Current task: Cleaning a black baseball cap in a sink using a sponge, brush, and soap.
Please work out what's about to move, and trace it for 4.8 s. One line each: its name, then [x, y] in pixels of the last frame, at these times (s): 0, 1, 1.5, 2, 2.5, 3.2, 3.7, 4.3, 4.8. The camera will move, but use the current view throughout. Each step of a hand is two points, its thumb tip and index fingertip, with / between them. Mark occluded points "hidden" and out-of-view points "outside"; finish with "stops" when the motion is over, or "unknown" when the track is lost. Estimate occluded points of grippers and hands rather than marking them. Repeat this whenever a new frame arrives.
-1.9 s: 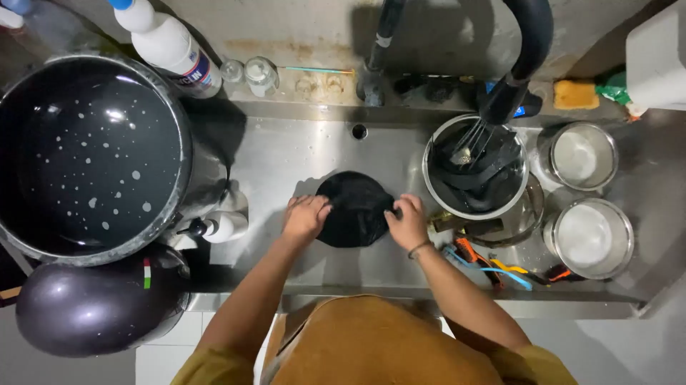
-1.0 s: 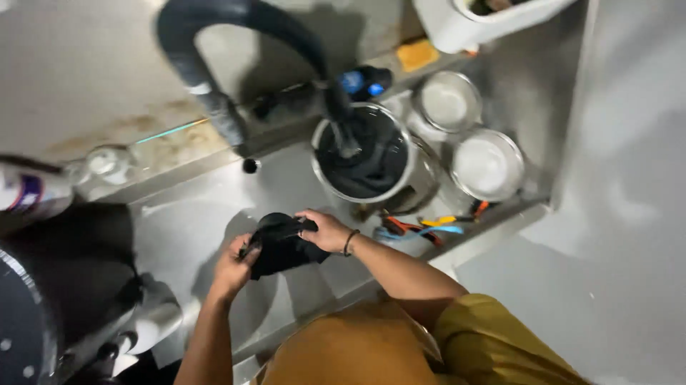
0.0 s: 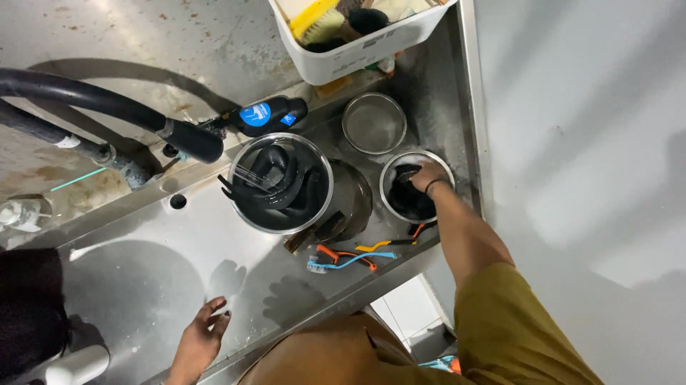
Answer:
black baseball cap: [411, 195] [425, 182] [188, 272] [201, 295] [206, 277] [177, 269] [180, 271] [180, 284] [212, 283]
yellow-bristled scrub brush: [299, 242] [299, 242] [298, 238] [297, 235] [271, 264] [171, 289] hidden hidden [282, 177]
left hand: [226, 315]/[224, 300] [201, 327]/[203, 312] [185, 293]/[152, 264] [181, 309]/[160, 305] [188, 297]/[180, 300] [198, 312]/[158, 289] [188, 312]/[160, 292] [161, 316]/[147, 285] [215, 321]/[199, 304]
right hand: [410, 176]/[414, 166] [444, 175]/[430, 156] [220, 264]/[190, 253] [295, 235]/[311, 226] [272, 277]/[273, 241] [188, 280]/[175, 265] [154, 283]/[174, 283] [188, 258]/[175, 248] [277, 181]/[273, 162]

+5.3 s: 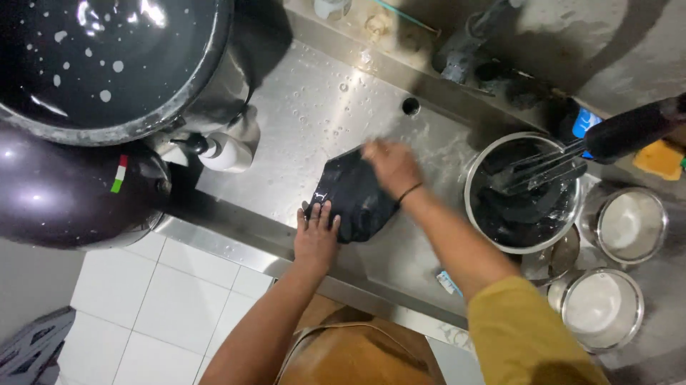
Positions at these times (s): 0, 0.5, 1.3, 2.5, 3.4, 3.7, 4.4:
black baseball cap: [356, 196] [356, 197] [359, 179] [366, 172] [350, 188] [348, 179] [365, 174]
yellow-bristled scrub brush: [371, 151] [352, 170] [342, 169] hidden [366, 155] hidden hidden
left hand: [339, 247]/[338, 218] [339, 246]/[339, 218] [335, 242]/[339, 215] [336, 240]/[341, 216] [342, 237]/[342, 214] [339, 238]/[342, 215] [331, 230]/[338, 212]
right hand: [362, 167]/[364, 164] [351, 171]/[353, 168] [345, 173]/[340, 169] [344, 182]/[341, 169] [368, 157]/[376, 156] [365, 138]/[369, 139] [342, 163]/[344, 161]

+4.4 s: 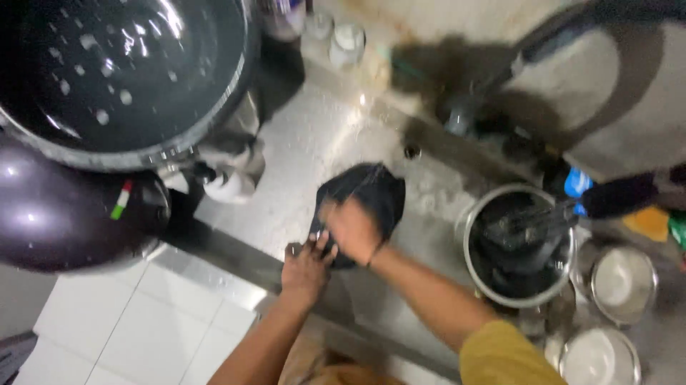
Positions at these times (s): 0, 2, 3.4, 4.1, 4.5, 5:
black baseball cap: [362, 203] [345, 181] [334, 185] [341, 178] [330, 197] [333, 194]
yellow-bristled scrub brush: hidden [327, 207] [498, 215] [390, 180] [329, 160] [368, 145]
left hand: [326, 258]/[334, 239] [342, 239]/[307, 203] [341, 237]/[348, 226] [319, 226]/[301, 194] [318, 222]/[299, 190] [312, 217]/[294, 190]
right hand: [340, 190]/[342, 188] [338, 215]/[337, 205] [497, 213]/[510, 198] [309, 186]/[320, 194] [334, 167]/[334, 154] [361, 148]/[370, 121]

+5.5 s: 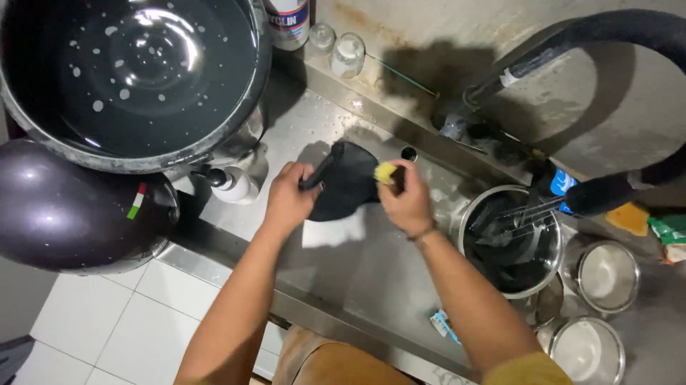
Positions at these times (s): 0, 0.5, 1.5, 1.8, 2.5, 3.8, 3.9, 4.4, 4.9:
black baseball cap: [343, 182] [342, 197] [340, 197] [341, 196] [336, 200] [336, 226] [336, 226] [335, 207] [331, 216]
yellow-bristled scrub brush: [389, 174] [393, 279] [401, 283] [371, 216] [340, 221] [342, 212] [343, 213] [309, 206] [334, 188]
left hand: [320, 188]/[316, 176] [311, 229]/[314, 216] [299, 201]/[289, 185] [324, 218]/[310, 180] [313, 215]/[300, 191] [313, 219]/[309, 203] [305, 208]/[302, 192] [313, 230]/[297, 193] [328, 234]/[301, 192]
right hand: [381, 182]/[393, 162] [388, 285]/[399, 263] [401, 295]/[409, 270] [374, 218]/[385, 195] [343, 223]/[345, 202] [344, 217]/[342, 199] [345, 216]/[343, 197] [314, 211]/[312, 196] [331, 195]/[332, 188]

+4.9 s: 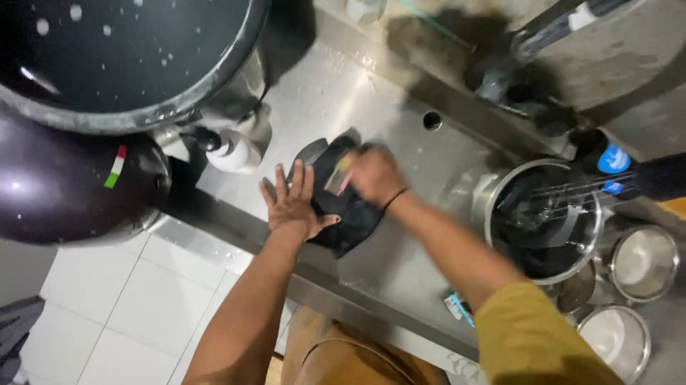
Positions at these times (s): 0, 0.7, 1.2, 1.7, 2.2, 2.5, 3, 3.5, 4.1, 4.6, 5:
black baseball cap: [341, 198] [349, 208] [359, 207] [359, 211] [366, 206] [366, 205] [369, 199] [368, 193] [376, 207] [381, 208] [372, 199]
yellow-bristled scrub brush: [345, 166] [364, 168] [519, 215] [336, 211] [396, 163] [417, 164] [353, 198] [392, 159] [541, 206] [362, 186] [376, 202]
left hand: [337, 218]/[308, 170] [342, 228]/[321, 175] [345, 214]/[326, 179] [332, 233]/[336, 180] [351, 241]/[335, 185] [352, 250]/[328, 220] [346, 240]/[333, 230] [335, 231]/[339, 222] [363, 238]/[344, 232] [341, 221]/[354, 192] [343, 239]/[352, 211]
right hand: [341, 175]/[342, 166] [366, 170]/[365, 168] [519, 212]/[520, 199] [349, 204]/[349, 199] [393, 163]/[395, 155] [398, 163]/[394, 173] [353, 196]/[357, 193] [384, 173]/[381, 165] [540, 209]/[559, 196] [369, 193]/[370, 188] [406, 201]/[412, 196]

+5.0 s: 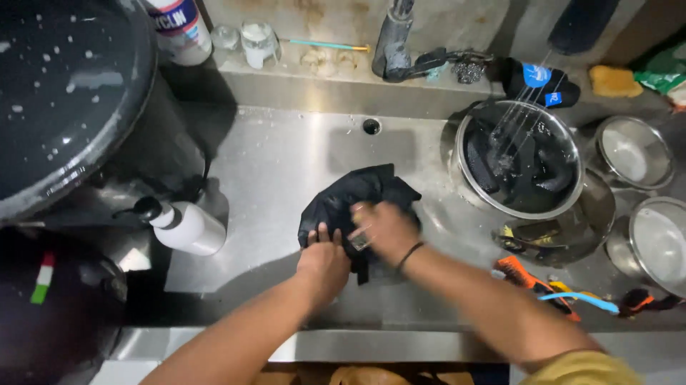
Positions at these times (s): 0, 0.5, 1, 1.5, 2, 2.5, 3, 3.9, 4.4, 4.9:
black baseball cap: [356, 214] [354, 209] [354, 205] [353, 206] [361, 204] [359, 208] [339, 213] [346, 220] [344, 240] [344, 226]
yellow-bristled scrub brush: [360, 214] [388, 159] hidden hidden hidden [396, 153] [488, 132] [347, 151] [340, 183] hidden
left hand: [347, 268]/[343, 238] [348, 260]/[342, 234] [345, 261]/[337, 236] [341, 251]/[339, 233] [342, 257]/[340, 239] [338, 253]/[338, 237] [292, 205]/[299, 189] [314, 273]/[325, 241] [304, 270]/[321, 247] [323, 213]/[299, 187]
right hand: [387, 197]/[391, 190] [381, 180]/[386, 177] [347, 217]/[344, 206] [355, 181]/[365, 201] [372, 198]/[372, 191] [383, 177]/[386, 169] [488, 140]/[484, 126] [335, 155]/[336, 170] [349, 176]/[346, 167] [407, 206]/[411, 190]

